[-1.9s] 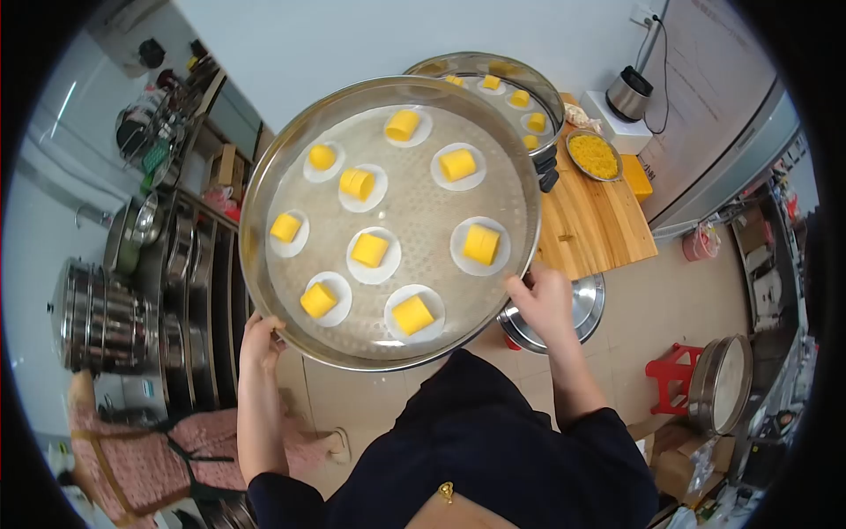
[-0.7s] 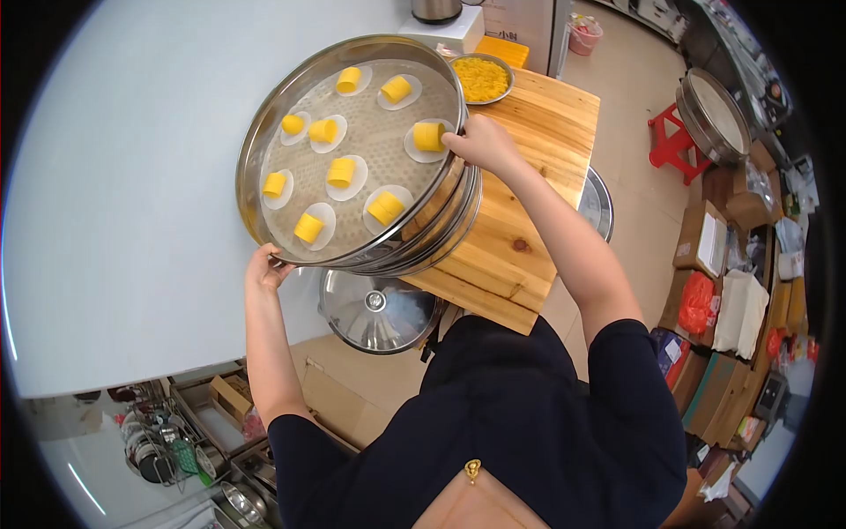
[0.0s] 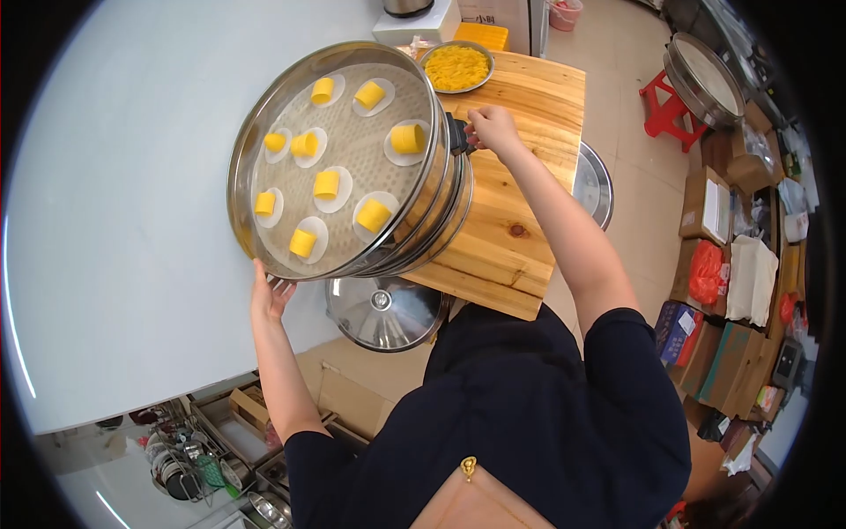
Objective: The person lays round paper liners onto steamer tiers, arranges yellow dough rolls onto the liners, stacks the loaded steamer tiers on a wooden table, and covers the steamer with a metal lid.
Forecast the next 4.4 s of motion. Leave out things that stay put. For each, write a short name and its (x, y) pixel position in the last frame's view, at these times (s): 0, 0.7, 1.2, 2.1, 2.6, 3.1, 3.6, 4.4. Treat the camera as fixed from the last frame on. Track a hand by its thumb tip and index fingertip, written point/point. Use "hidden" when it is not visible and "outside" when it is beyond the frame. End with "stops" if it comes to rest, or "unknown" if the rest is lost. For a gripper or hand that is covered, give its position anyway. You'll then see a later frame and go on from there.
metal steamer tier with yellow dough rolls: (336, 161) (340, 161) (342, 159) (350, 159) (349, 157) (353, 158) (346, 159) (344, 166)
right hand: (467, 108)/(465, 124) (461, 139)/(463, 133) (461, 137)/(459, 131) (463, 134)/(460, 135) (460, 130)/(460, 131) (466, 131)/(463, 134) (487, 119)/(490, 119) (435, 91)/(445, 97)

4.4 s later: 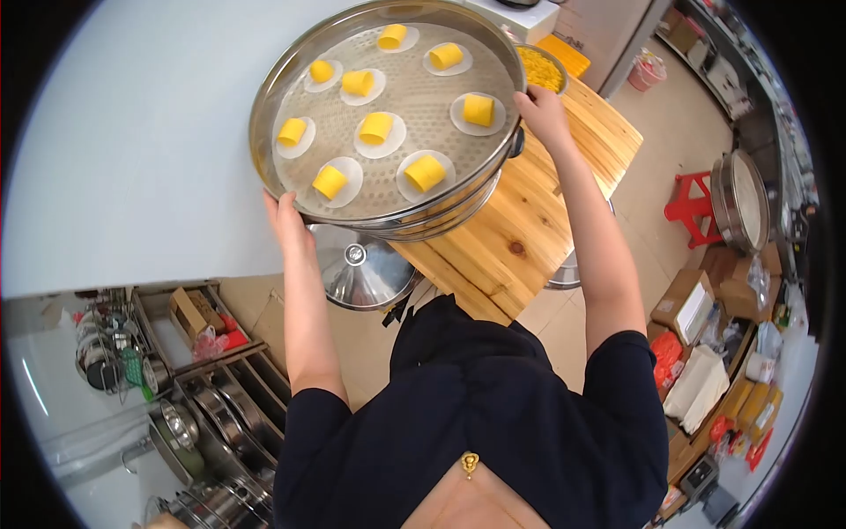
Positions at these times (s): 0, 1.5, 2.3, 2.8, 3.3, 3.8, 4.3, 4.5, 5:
metal steamer tier with yellow dough rolls: (387, 116) (375, 106) (449, 131) stops
domed metal steamer lid with black knob: (360, 262) (360, 262) (343, 249) (339, 267) (303, 344) (260, 225) (385, 104) (386, 103) (379, 99)
left hand: (290, 190)/(275, 177) (284, 209)/(261, 209) (363, 251)/(340, 251) (345, 270)/(323, 272) (273, 364)/(254, 366) (157, 285)/(139, 265) (347, 37)/(324, 34) (356, 37)/(341, 39) (364, 32)/(348, 35)
right hand: (518, 92)/(522, 101) (438, 199)/(445, 190) (410, 226)/(437, 192) (487, 245)/(502, 224) (548, 317)/(554, 306) (564, 342)/(571, 330) (575, 366)/(585, 358) (569, 369)/(579, 363) (561, 370)/(570, 363)

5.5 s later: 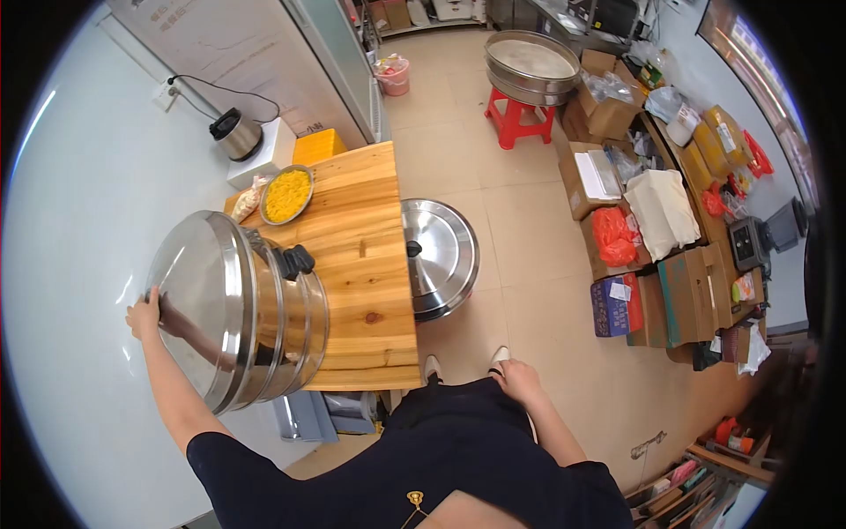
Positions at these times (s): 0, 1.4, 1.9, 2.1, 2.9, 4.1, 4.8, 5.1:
domed metal steamer lid with black knob: (198, 308) (173, 326) (173, 326) (173, 326) hidden hidden hidden hidden
left hand: (154, 289)/(139, 296) (450, 197)/(447, 202) (483, 185)/(479, 192) (486, 136)/(485, 141) (449, 72)/(448, 76) (476, 79)/(472, 84) (488, 54)/(484, 59) (510, 21)/(508, 24)
right hand: (497, 377)/(505, 370) (606, 267)/(608, 272) (614, 219)/(616, 224) (616, 173)/(618, 178) (571, 127)/(572, 132) (567, 21)/(576, 27) (568, 24)/(571, 29) (562, 25)/(561, 28)

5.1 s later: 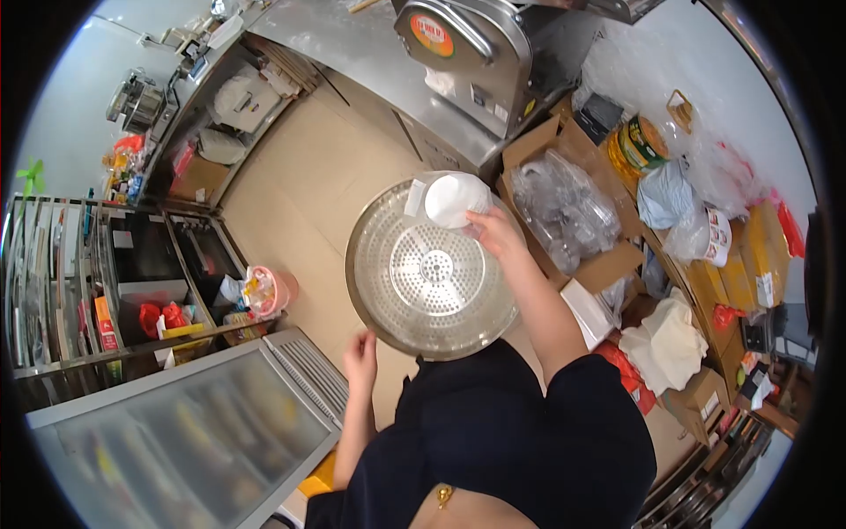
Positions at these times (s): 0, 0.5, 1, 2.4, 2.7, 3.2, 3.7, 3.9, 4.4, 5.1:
clear plastic bag of round paper liners: (452, 200) (458, 302) (440, 332) (539, 356) (526, 324) (505, 306) (506, 317) (523, 327) (527, 331) (521, 319)
round white paper liner: hidden hidden hidden hidden hidden hidden (482, 289) (476, 252) (490, 240) (489, 240)
left hand: (371, 336)/(372, 334) (414, 342)/(419, 333) (397, 337)/(407, 331) (451, 222)/(449, 219) (458, 228)/(457, 220) (480, 294)/(485, 293) (469, 276)/(470, 275) (461, 247)/(460, 248) (476, 240)/(472, 240) (502, 306)/(506, 307)
right hand: (467, 212)/(464, 203) (464, 316)/(458, 286) (449, 349)/(445, 325) (544, 365)/(547, 355) (533, 334)/(536, 323) (510, 315)/(509, 303) (511, 321)/(512, 313) (530, 335)/(531, 327) (535, 337)/(534, 330) (526, 324)/(526, 315)

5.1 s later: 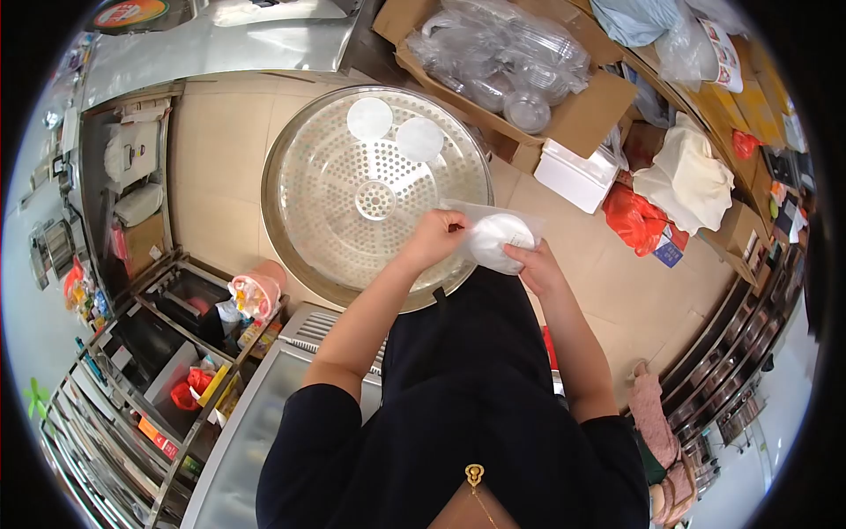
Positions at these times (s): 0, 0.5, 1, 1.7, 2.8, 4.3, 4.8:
clear plastic bag of round paper liners: (498, 238) (516, 246) (529, 257) (500, 264) (496, 260) (472, 279) (480, 282)
round white paper liner: hidden (450, 207) (451, 181) stops
left hand: (466, 231)/(471, 228) (430, 209)/(426, 207) (426, 188)/(422, 186) (476, 259)/(476, 257) (444, 266)/(444, 260) (444, 284)/(447, 283) (453, 288)/(458, 289)
right hand: (506, 246)/(503, 227) (529, 252)/(528, 238) (539, 263)/(537, 249) (511, 269)/(508, 254) (506, 263)/(503, 250) (478, 287)/(470, 265) (484, 288)/(478, 271)

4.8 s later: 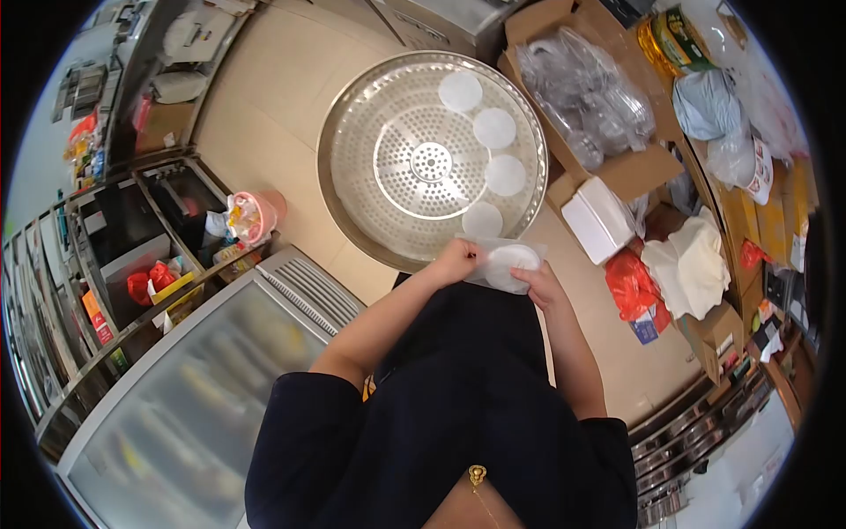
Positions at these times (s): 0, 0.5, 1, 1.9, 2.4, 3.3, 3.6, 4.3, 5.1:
clear plastic bag of round paper liners: (509, 264) (502, 265) (515, 267) (532, 269) (541, 272) (533, 269) (524, 264) (502, 250) (491, 243)
round white paper liner: hidden hidden (450, 240) (475, 226) (485, 224) (435, 244) (438, 239) stops
left hand: (484, 261)/(487, 263) (474, 256)/(473, 255) (435, 231)/(433, 230) (461, 220)/(459, 219) (478, 222)/(466, 218) (423, 237)/(418, 236) (425, 235)/(423, 232) (475, 245)/(481, 242) (379, 221)/(380, 221)
right hand: (512, 271)/(509, 255) (512, 270)/(513, 258) (526, 270)/(526, 258) (544, 274)/(544, 260) (552, 278)/(552, 265) (545, 272)/(544, 258) unknown

